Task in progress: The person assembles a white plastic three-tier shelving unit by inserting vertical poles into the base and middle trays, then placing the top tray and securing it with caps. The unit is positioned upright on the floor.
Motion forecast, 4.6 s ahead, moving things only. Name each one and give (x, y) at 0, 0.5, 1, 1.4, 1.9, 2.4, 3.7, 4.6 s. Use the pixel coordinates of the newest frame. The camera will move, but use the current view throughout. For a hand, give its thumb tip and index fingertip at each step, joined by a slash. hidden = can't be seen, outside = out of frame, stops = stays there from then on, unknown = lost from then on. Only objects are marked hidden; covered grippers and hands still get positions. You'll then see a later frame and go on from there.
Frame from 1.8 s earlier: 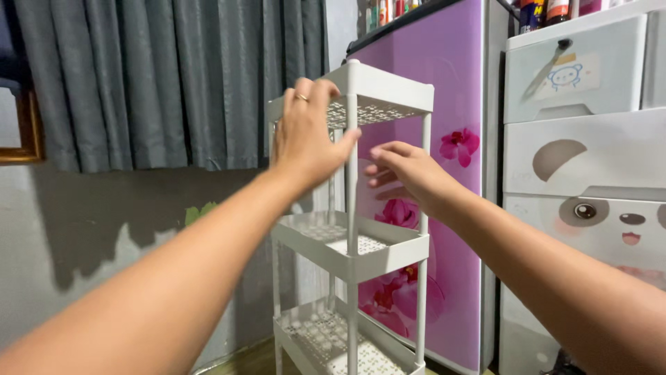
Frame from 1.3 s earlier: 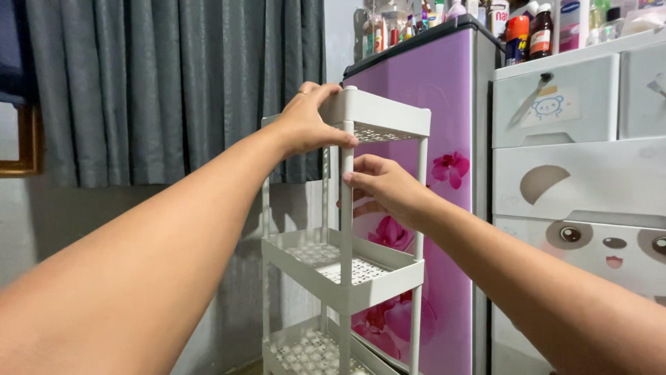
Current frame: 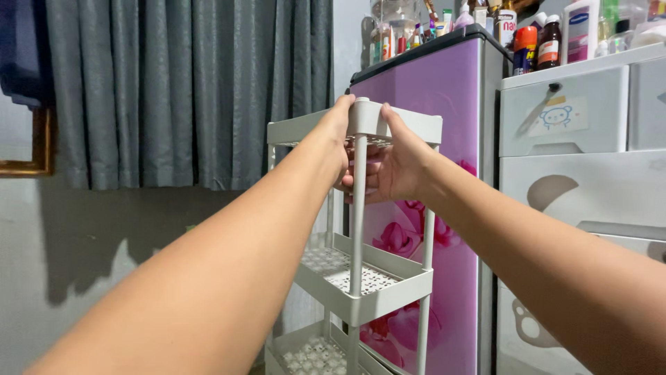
white plastic tiered shelving unit: (349, 276) (350, 272) (347, 273) (343, 271) (345, 271) (343, 271) (308, 269) (321, 270)
left hand: (354, 91)/(375, 123) (369, 91)/(374, 117) (368, 93)/(374, 118) (362, 119)/(311, 106) (369, 171)/(366, 91) (369, 170)/(372, 103) (254, 152)/(251, 104) (269, 162)/(266, 103)
right hand: (389, 104)/(351, 153) (383, 92)/(369, 134) (381, 98)/(372, 134) (362, 173)/(408, 136) (365, 180)/(397, 99) (367, 177)/(390, 106) (354, 169)/(361, 104) (373, 170)/(385, 130)

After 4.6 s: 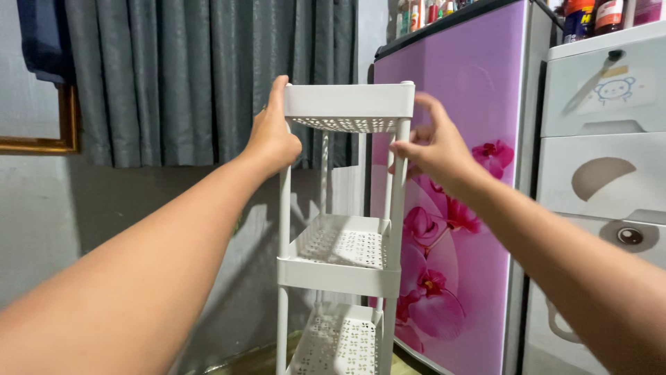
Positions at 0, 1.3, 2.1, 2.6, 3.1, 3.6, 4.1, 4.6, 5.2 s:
white plastic tiered shelving unit: (341, 253) (362, 259) (347, 263) (362, 263) (368, 262) (366, 253) stops
left hand: (286, 141)/(281, 76) (344, 285)/(352, 251) (372, 290)/(379, 263) (310, 276)/(308, 268) (393, 282)/(396, 280) (353, 217)/(366, 203) (356, 184)/(358, 174) (357, 186)/(361, 176) (365, 173)/(361, 165)
right hand: (397, 146)/(411, 101) (441, 213)/(441, 208) (414, 256)/(424, 254) (444, 250)/(456, 238) (414, 221)/(415, 224) (381, 183)/(388, 168) (363, 147)/(371, 74) (356, 145)/(375, 80) (357, 129)/(381, 76)

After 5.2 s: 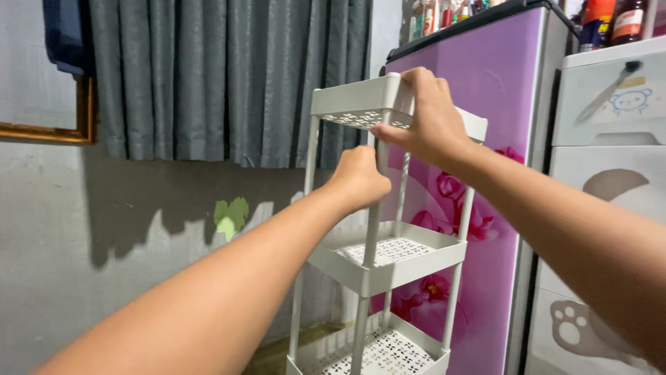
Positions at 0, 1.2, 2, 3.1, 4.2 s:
white plastic tiered shelving unit: (380, 258) (391, 261) (386, 265) (385, 266) (367, 270)
left hand: (381, 178)/(377, 169) (386, 134)/(373, 76) (319, 227)/(299, 203) (348, 267)/(336, 256) (401, 289)/(395, 285)
right hand: (376, 132)/(404, 79) (376, 121)/(388, 81) (344, 254)/(353, 235) (436, 240)/(442, 236) (447, 179)/(444, 175)

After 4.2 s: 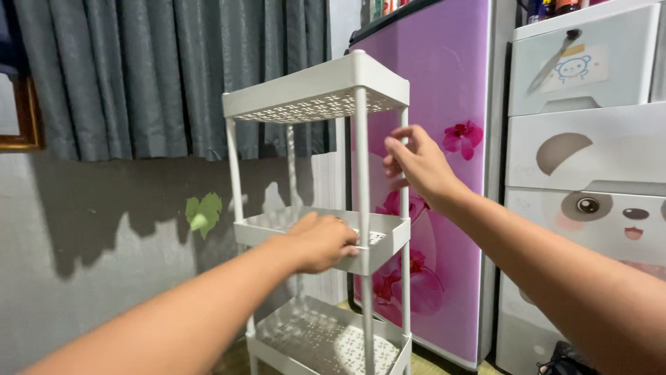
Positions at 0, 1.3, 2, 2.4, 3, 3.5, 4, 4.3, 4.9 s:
white plastic tiered shelving unit: (323, 237) (309, 245) (313, 244) (313, 242) (313, 244) (310, 242) (312, 241) stops
left hand: (355, 251)/(351, 249) (402, 142)/(381, 49) (415, 127)/(389, 49) (393, 136)/(384, 52) (396, 128)/(385, 56) (328, 91)/(313, 41) (198, 61)/(207, 102) (202, 65)/(214, 106) (188, 58)/(202, 86)
right hand: (389, 141)/(389, 139) (394, 115)/(398, 61) (397, 107)/(399, 63) (391, 117)/(398, 62) (393, 112)/(403, 67) (390, 103)/(382, 108) (408, 64)/(395, 115) (421, 60)/(403, 112) (418, 50)/(410, 97)

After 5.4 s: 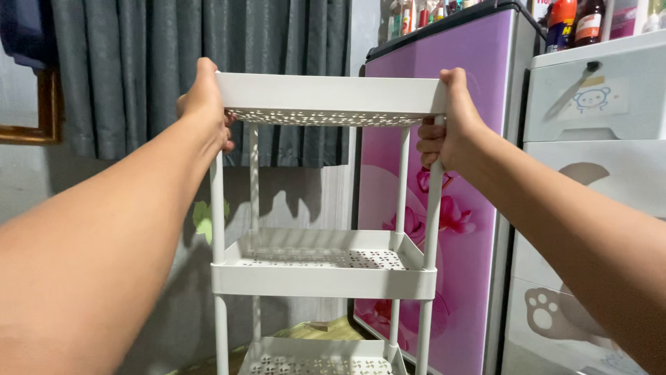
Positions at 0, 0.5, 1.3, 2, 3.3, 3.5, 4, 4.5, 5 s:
white plastic tiered shelving unit: (325, 264) (325, 263) (325, 268) (321, 264) (323, 259) (334, 259) (349, 262) (342, 263) (342, 265)
left hand: (212, 65)/(229, 99) (205, 86)/(234, 128) (224, 125)/(233, 152) (229, 187)/(233, 226) (343, 295)/(331, 271) (380, 288)/(368, 272) (378, 263)/(383, 253) (306, 217)/(301, 207) (314, 201)/(309, 223)
right hand: (445, 72)/(439, 116) (415, 137)/(415, 145) (418, 189)/(428, 197) (409, 222)/(412, 229) (450, 275)/(447, 278) (454, 280)/(453, 284) (405, 259)/(408, 266) (398, 213)/(399, 220) (393, 213)/(405, 224)

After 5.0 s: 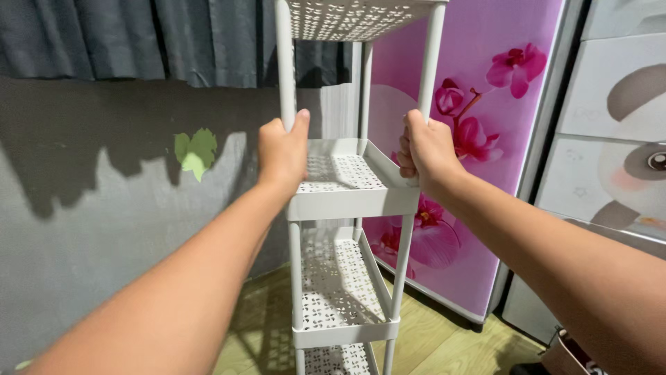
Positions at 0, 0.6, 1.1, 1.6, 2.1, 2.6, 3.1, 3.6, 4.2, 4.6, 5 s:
white plastic tiered shelving unit: (343, 187) (345, 187) (338, 192) (334, 188) (333, 183) (354, 184) (356, 185) (354, 184) (359, 183) (356, 190) (364, 196)
left hand: (305, 110)/(302, 139) (300, 197)/(302, 182) (299, 230)/(304, 195) (380, 226)/(368, 202) (341, 138)/(343, 128) (261, 10)/outside outside outside (244, 3)/outside (252, 68)/(243, 73) (262, 58)/(255, 89)
right hand: (406, 123)/(420, 136) (402, 118)/(420, 135) (406, 116)/(431, 135) (426, 129)/(424, 136) (434, 138)/(430, 131) (464, 136)/(463, 131) (465, 137)/(465, 130) (468, 128)/(472, 107) (500, 58)/(508, 13) (480, 126)/(477, 119) (481, 111)/(489, 127)

